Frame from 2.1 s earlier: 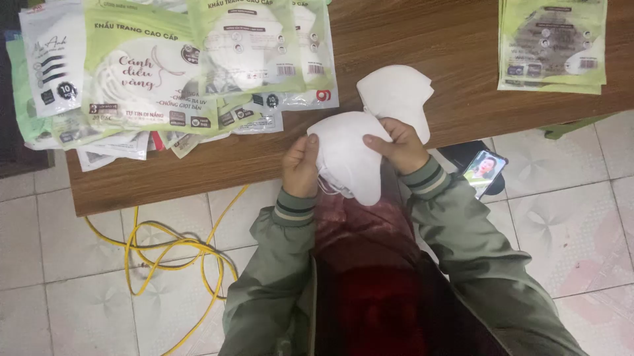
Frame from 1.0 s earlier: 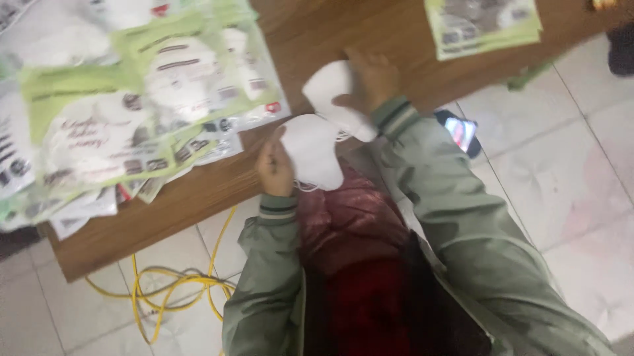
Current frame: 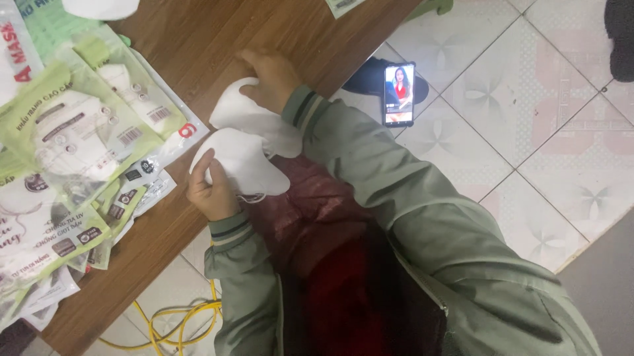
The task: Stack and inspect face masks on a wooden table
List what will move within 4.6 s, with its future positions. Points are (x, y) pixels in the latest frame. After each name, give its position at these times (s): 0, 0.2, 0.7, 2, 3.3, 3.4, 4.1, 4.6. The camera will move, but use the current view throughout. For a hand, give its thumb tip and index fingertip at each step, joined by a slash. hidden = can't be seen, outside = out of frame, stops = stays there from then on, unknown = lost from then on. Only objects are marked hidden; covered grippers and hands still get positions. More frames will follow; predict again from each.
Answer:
stack of white face masks: (241, 162) (242, 161) (240, 165) (232, 165) (236, 175) (237, 178) (236, 165) (239, 165)
white folded face mask: (248, 112) (245, 104) (230, 103) hidden hidden hidden hidden hidden
white folded face mask: hidden hidden hidden (252, 102) (245, 146) (243, 152) hidden hidden
white folded face mask: hidden hidden hidden hidden (246, 86) (246, 86) (260, 97) (256, 89)
left hand: (215, 164)/(211, 152) (215, 163)/(211, 151) (211, 167)/(207, 156) (198, 173)/(202, 163) (196, 170)/(204, 161) (196, 169)/(203, 159) (210, 172)/(181, 158) (221, 172)/(206, 160)
right hand: (248, 87)/(238, 54) (235, 92)/(227, 56) (242, 76)/(236, 62) (253, 73)/(247, 59) (239, 123)/(243, 114) (242, 125)/(243, 117) (267, 88)/(261, 47) (265, 69)/(262, 57)

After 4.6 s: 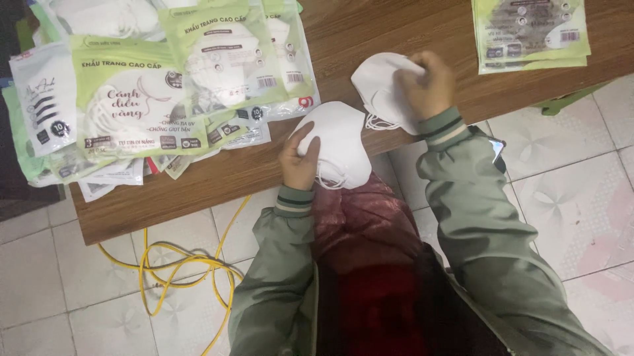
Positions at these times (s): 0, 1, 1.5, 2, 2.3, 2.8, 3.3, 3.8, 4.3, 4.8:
stack of white face masks: (335, 143) (337, 145) (338, 144) (335, 152) (335, 152) (338, 144) (339, 144) (337, 146) (340, 149) (348, 153)
white folded face mask: hidden (389, 89) (389, 90) (373, 112) (347, 142) hidden hidden hidden hidden hidden
white folded face mask: hidden hidden hidden (394, 71) (394, 71) (392, 82) (393, 83) (390, 87) (339, 139) hidden
left hand: (317, 142)/(311, 126) (310, 130)/(312, 129) (310, 131)/(309, 127) (306, 131)/(310, 127) (304, 128)/(312, 129) (311, 132)/(311, 126) (312, 133)/(311, 128) (310, 135)/(311, 128) (317, 133)/(317, 129) (327, 143)/(323, 134)
right hand: (403, 74)/(408, 63) (393, 81)/(417, 51) (409, 76)/(414, 59) (390, 85)/(390, 78) (361, 114)/(357, 112) (403, 67)/(420, 43) (411, 76)/(420, 55) (409, 74)/(414, 56) (342, 134)/(345, 102) (349, 10)/outside

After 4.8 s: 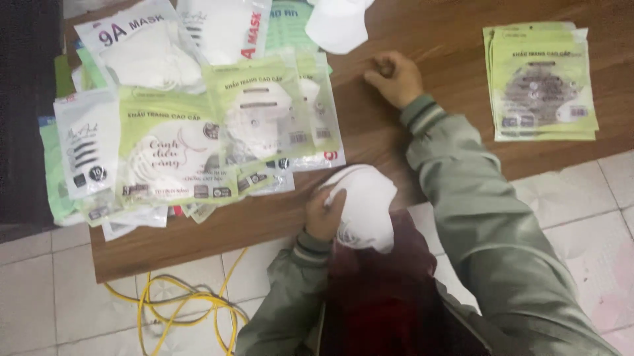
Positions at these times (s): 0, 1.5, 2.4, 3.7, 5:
stack of white face masks: (363, 206) (365, 210) (364, 219) (368, 206) (368, 207)
large bundle of white masks: (337, 22) (410, 43) (429, 59) (428, 102) (423, 88)
right hand: (369, 76)/(377, 62) (438, 59)/(437, 36) (407, 96)/(403, 73) (402, 117)/(416, 113) (452, 54)/(464, 52)

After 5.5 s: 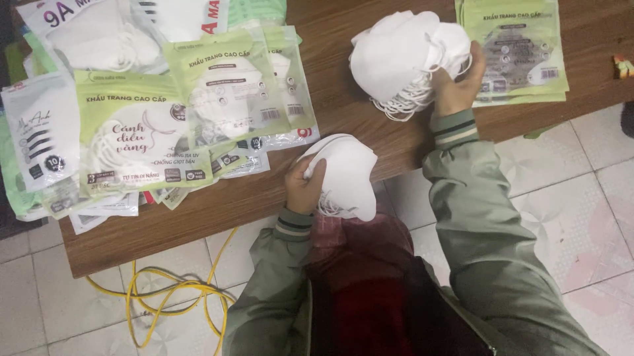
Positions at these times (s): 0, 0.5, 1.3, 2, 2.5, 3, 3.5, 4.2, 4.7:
large bundle of white masks: (408, 61) (398, 66) (397, 73) stops
white folded face mask: hidden (381, 59) (380, 71) (352, 156) (342, 162) hidden hidden hidden hidden
left hand: (322, 164)/(321, 155) (322, 163)/(319, 155) (319, 163)/(316, 154) (308, 156)/(315, 151) (317, 157)/(302, 135) (325, 165)/(323, 151) (323, 164)/(323, 155) stops
right hand: (436, 72)/(475, 37) (380, 59)/(385, 20) (380, 69)/(379, 34) (368, 143)/(373, 142) (365, 133)/(372, 116) (399, 61)/(418, 10) (391, 69)/(413, 9) (393, 73)/(403, 12) (390, 80)/(408, 19)

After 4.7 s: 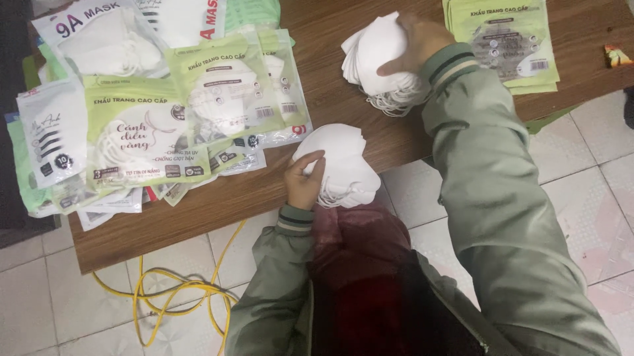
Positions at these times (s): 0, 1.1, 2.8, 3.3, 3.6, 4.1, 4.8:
stack of white face masks: (337, 165) (349, 117) (352, 108) (344, 130) (339, 137) (335, 109) (335, 109)
white folded face mask: hidden (409, 57) hidden (355, 105) (346, 114) (254, 92) (270, 74)
left hand: (322, 162)/(322, 154) (333, 111)/(335, 103) (315, 107)/(319, 101) (311, 115)/(323, 111) (306, 125)/(320, 120) (224, 89)/(237, 101) (227, 57)/(244, 72)
right hand: (387, 77)/(402, 16) (422, 62)/(432, 32) unknown

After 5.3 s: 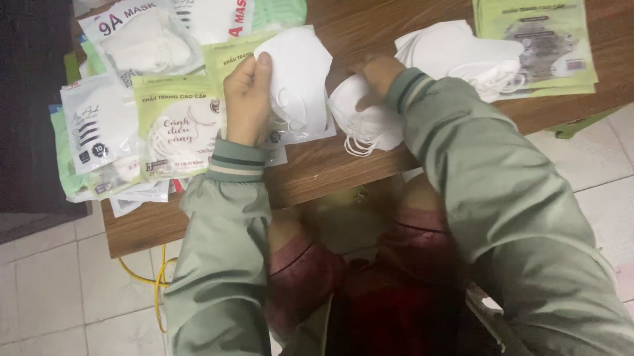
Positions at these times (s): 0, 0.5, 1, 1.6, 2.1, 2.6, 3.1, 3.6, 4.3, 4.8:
white folded face mask: (295, 79) (294, 71) (303, 83) (325, 92) (306, 105) (307, 108) (297, 98) (308, 100) (324, 125) (325, 118)
white folded face mask: (361, 107) (366, 108) (357, 118) (346, 122) (309, 101) (309, 105) (299, 95) (309, 95) hidden hidden
white folded face mask: hidden hidden hidden hidden (372, 113) (372, 115) (372, 115) (362, 119) (335, 120) (329, 114)
left hand: (264, 58)/(277, 67) (268, 53)/(276, 73) (284, 72)/(292, 72) (319, 97)/(327, 95) (283, 85)/(290, 82) (282, 88)/(288, 81) (271, 81)/(276, 76) (287, 86)/(293, 79) (315, 101)/(319, 90) (312, 103)/(321, 89)
right hand: (363, 110)/(350, 66) (365, 103)/(356, 79) (360, 73)/(361, 66) (350, 83)/(352, 78) (370, 112)/(355, 70) (369, 114)/(352, 73) (366, 88)/(363, 83) (361, 75)/(361, 70) (340, 90)/(339, 73) (356, 76)/(348, 75)

